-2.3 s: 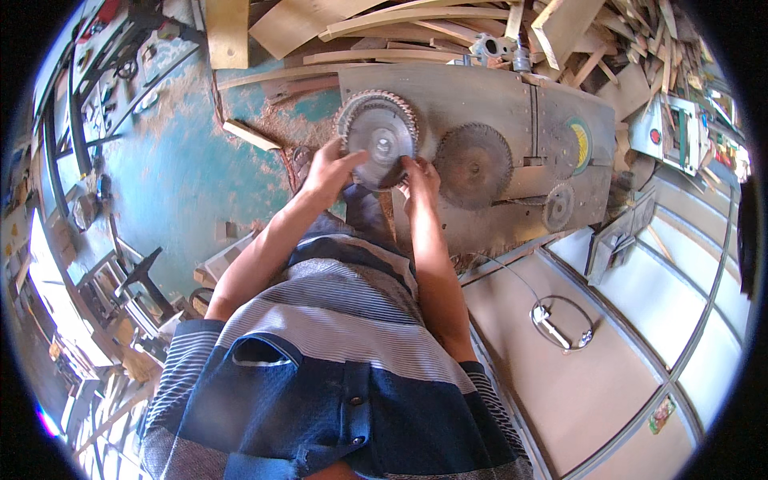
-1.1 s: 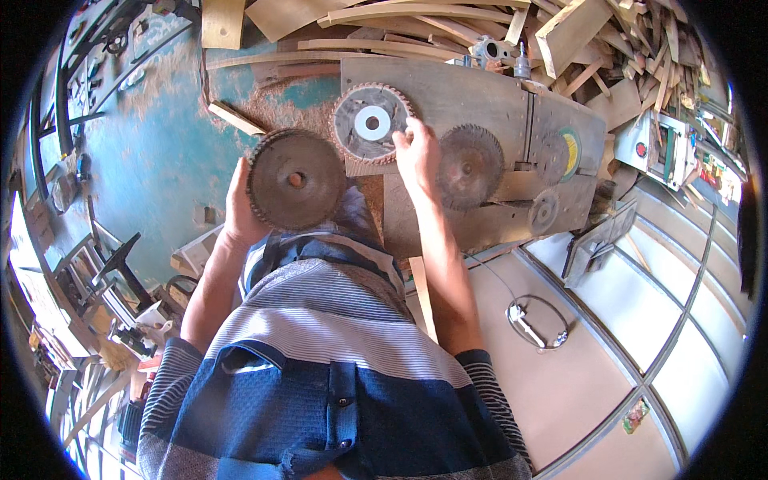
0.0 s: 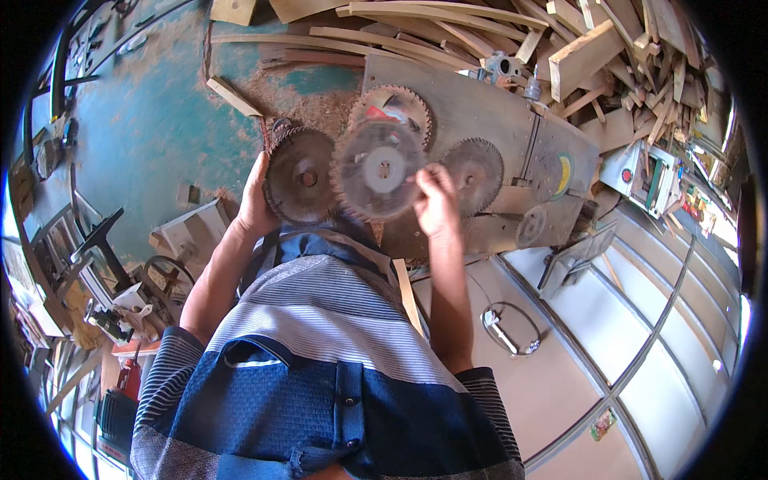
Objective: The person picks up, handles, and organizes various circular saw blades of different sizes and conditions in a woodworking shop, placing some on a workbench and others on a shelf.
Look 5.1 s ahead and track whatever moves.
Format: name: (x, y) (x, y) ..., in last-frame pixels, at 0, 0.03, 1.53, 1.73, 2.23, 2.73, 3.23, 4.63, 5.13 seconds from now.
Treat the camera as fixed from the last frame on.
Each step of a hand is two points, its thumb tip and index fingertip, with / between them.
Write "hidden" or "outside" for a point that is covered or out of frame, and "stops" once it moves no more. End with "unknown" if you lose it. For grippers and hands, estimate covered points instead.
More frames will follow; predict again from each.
brown tarnished saw blade: (306, 178) (305, 178) hidden hidden (284, 151) (300, 142) (311, 146) hidden hidden
gray saw blade with white center: (383, 169) (371, 174) (287, 167) (286, 167) hidden hidden hidden hidden hidden
red-labeled saw blade with white center on its back: (391, 118) (391, 118) (391, 125) (392, 125) (408, 146) (352, 149) (351, 146) (326, 168) (320, 170)
left hand: (260, 152)/(296, 148) (261, 152)/(299, 149) (236, 152)/(277, 146) (236, 154)/(277, 146) (319, 188)/(294, 159) (332, 182)/(305, 147) (345, 195)/(317, 154) (274, 153)/(328, 143) (249, 145)/(312, 136)
right hand: (423, 169)/(423, 165) (412, 174)/(413, 169) (399, 125)/(428, 107) (402, 125)/(431, 107) (442, 155)/(444, 151) (373, 161)/(375, 150) (348, 164)/(356, 150) (391, 148)/(397, 133) (376, 152)/(381, 136)

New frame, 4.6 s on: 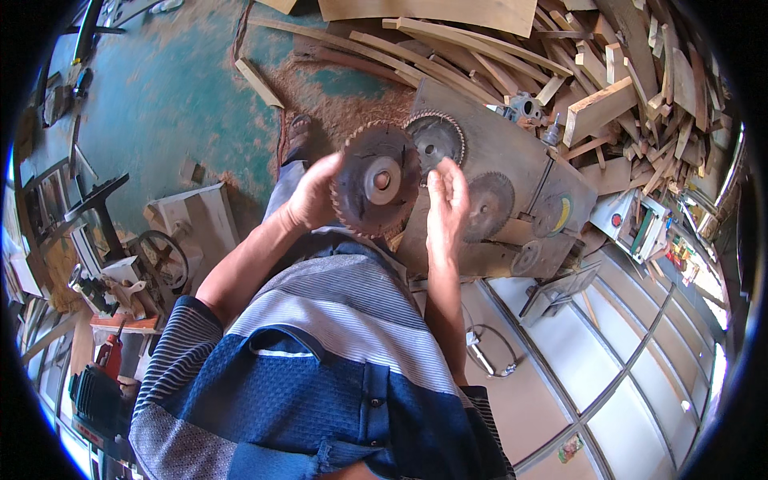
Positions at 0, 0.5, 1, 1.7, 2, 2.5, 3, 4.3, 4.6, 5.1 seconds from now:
gray saw blade with white center: hidden hidden hidden hidden hidden (319, 131) hidden (307, 149) (312, 146) (314, 147)
red-labeled saw blade with white center on its back: (380, 180) (367, 179) (359, 167) (356, 171) (355, 174) (373, 175) (434, 139) (431, 144) (431, 148) (481, 153)
left hand: (338, 155)/(380, 155) (300, 139)/(364, 145) (291, 135)/(354, 139) (293, 133)/(353, 140) (295, 140)/(345, 145) (290, 130)/(333, 135) (335, 171)/(332, 164) (300, 137)/(311, 138) (264, 124)/(299, 123) (253, 128)/(305, 123)
right hand: (435, 172)/(440, 159) (423, 173)/(426, 158) (414, 173)/(420, 157) (368, 173)/(415, 143) (364, 174)/(405, 147) (420, 165)/(420, 158) (454, 178)/(458, 165) (449, 184)/(457, 173) (449, 188)/(458, 175) (493, 196)/(499, 181)

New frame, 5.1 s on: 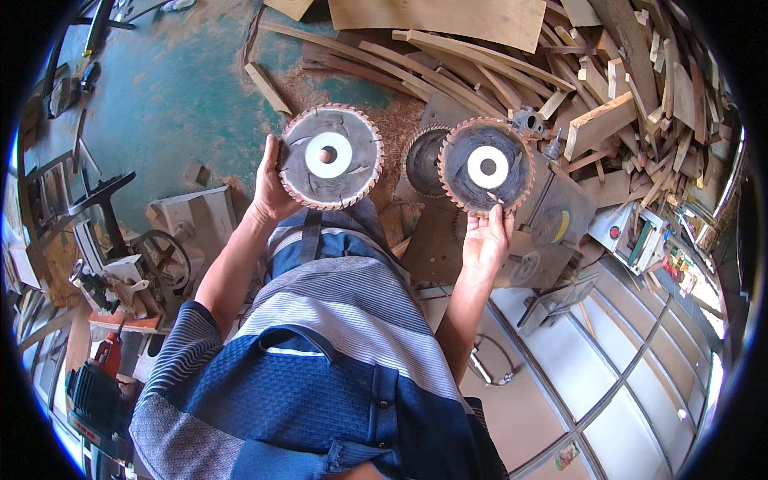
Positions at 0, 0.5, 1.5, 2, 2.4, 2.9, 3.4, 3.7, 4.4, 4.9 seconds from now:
gray saw blade with white center: (328, 155) (342, 165) (348, 172) (346, 169) (340, 167) (328, 167) hidden hidden hidden hidden
red-labeled saw blade with white center on its back: (487, 167) (464, 167) (431, 164) (420, 167) (403, 172) (388, 172) (376, 182) (369, 181) (289, 164) (288, 168)
dark saw blade with bright teeth: (430, 162) (430, 162) (430, 162) (430, 162) (430, 162) (430, 162) (430, 162) (430, 162) (430, 162) (454, 166)
left hand: (268, 133)/(320, 132) (284, 134)/(335, 138) (287, 130)/(345, 137) (287, 127)/(348, 136) (295, 124)/(352, 133) (307, 124)/(362, 135) (327, 137)/(361, 152) (320, 126)/(364, 147) (242, 141)/(278, 137) (241, 145)/(277, 141)
right hand: (498, 208)/(504, 194) (485, 207)/(487, 194) (464, 202)/(466, 185) (458, 200)/(461, 184) (446, 200)/(446, 184) (431, 198)/(431, 181) (406, 197)/(426, 185) (397, 199)/(416, 187) (439, 171)/(472, 167) (437, 165)/(467, 164)

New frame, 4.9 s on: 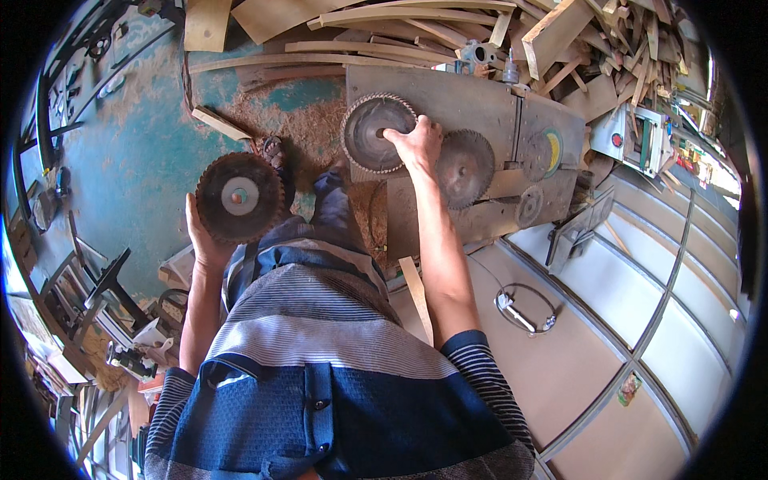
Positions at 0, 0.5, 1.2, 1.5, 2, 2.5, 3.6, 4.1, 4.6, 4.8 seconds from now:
red-labeled saw blade with white center on its back: (240, 197) (256, 189) (267, 185) (269, 181) (266, 195) (269, 186) (265, 185) (258, 185) (275, 180) (278, 189)
dark saw blade with bright teeth: (379, 133) (384, 148) (412, 202) (404, 163) (390, 145) (393, 145) (342, 185) (323, 195) (327, 191) (342, 195)
left hand: (190, 195)/(221, 177) (205, 183)/(240, 167) (218, 171)/(253, 159) (220, 168)/(253, 156) (216, 189)/(248, 172) (218, 177)/(252, 162) (213, 168)/(252, 154) (211, 162)/(241, 151) (213, 158)/(241, 155) (222, 169)/(235, 169)
right hand: (388, 134)/(420, 121) (413, 140)/(414, 143) (447, 200)/(446, 196) (431, 158)/(432, 155) (412, 146)/(423, 142) (416, 144)/(423, 140) (415, 157)/(417, 148) (407, 160)/(407, 150) (358, 165)/(354, 159) (350, 172)/(346, 170)

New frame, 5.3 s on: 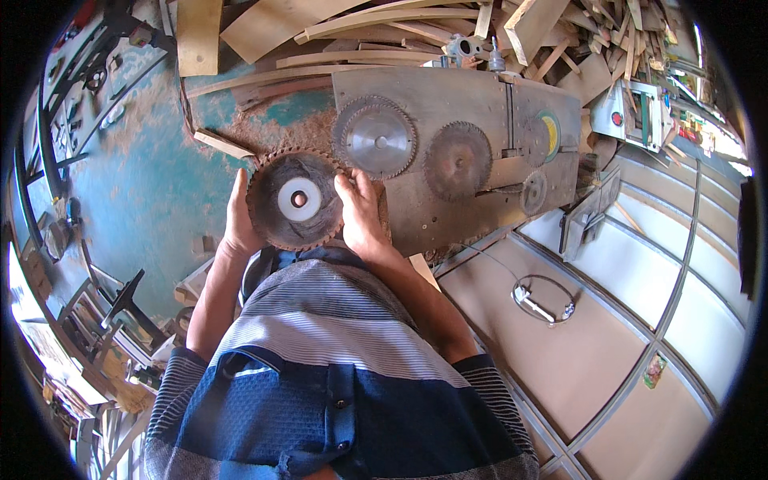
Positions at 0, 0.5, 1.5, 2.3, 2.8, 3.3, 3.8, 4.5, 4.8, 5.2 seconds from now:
red-labeled saw blade with white center on its back: (298, 199) (280, 199) (282, 193) (322, 153) hidden hidden hidden hidden hidden hidden
shiny silver saw blade: (379, 140) (379, 140) (378, 154) (362, 126) (301, 167) (175, 253) (167, 287) (128, 330) (80, 347) (72, 358)
left hand: (241, 168)/(285, 168) (236, 177)/(269, 170) (259, 172)/(275, 165) (312, 125)/(331, 122) (287, 161)/(308, 160) (226, 196)/(255, 177) (186, 244)/(209, 207) (172, 277)/(176, 249) (136, 276)/(137, 256) (107, 296)/(110, 280)
right hand: (339, 176)/(337, 176) (386, 135)/(400, 109) (412, 149)/(409, 148) (382, 133)/(401, 117) (345, 158)/(349, 156) (261, 157)/(277, 137) (258, 179)/(260, 159) (217, 213)/(220, 216) (136, 243)/(146, 238) (101, 279)/(111, 271)

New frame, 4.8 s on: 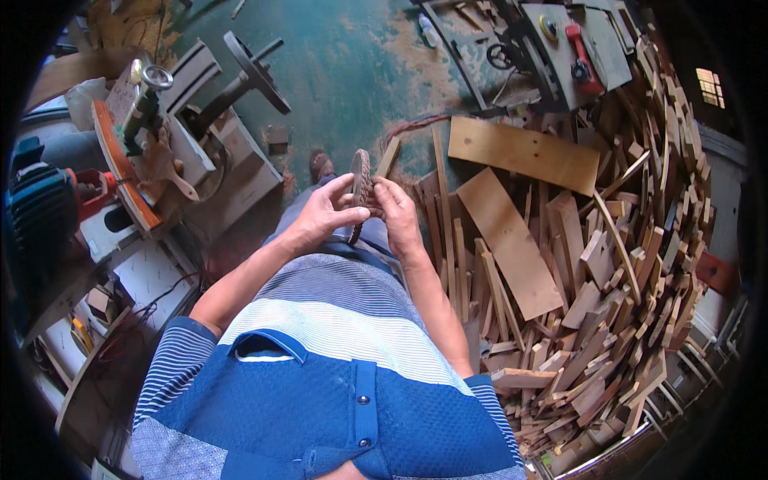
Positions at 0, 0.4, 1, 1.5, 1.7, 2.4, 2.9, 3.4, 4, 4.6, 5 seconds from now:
shiny silver saw blade: (364, 192) (333, 126) (330, 24) outside outside outside outside hidden hidden hidden hidden
left hand: (365, 213)/(362, 180) (332, 137)/(326, 112) (301, 10)/(320, 12) outside outside outside outside unknown
right hand: (380, 186)/(370, 181) (347, 119)/(339, 118) (391, 41)/(391, 45) outside outside outside outside unknown

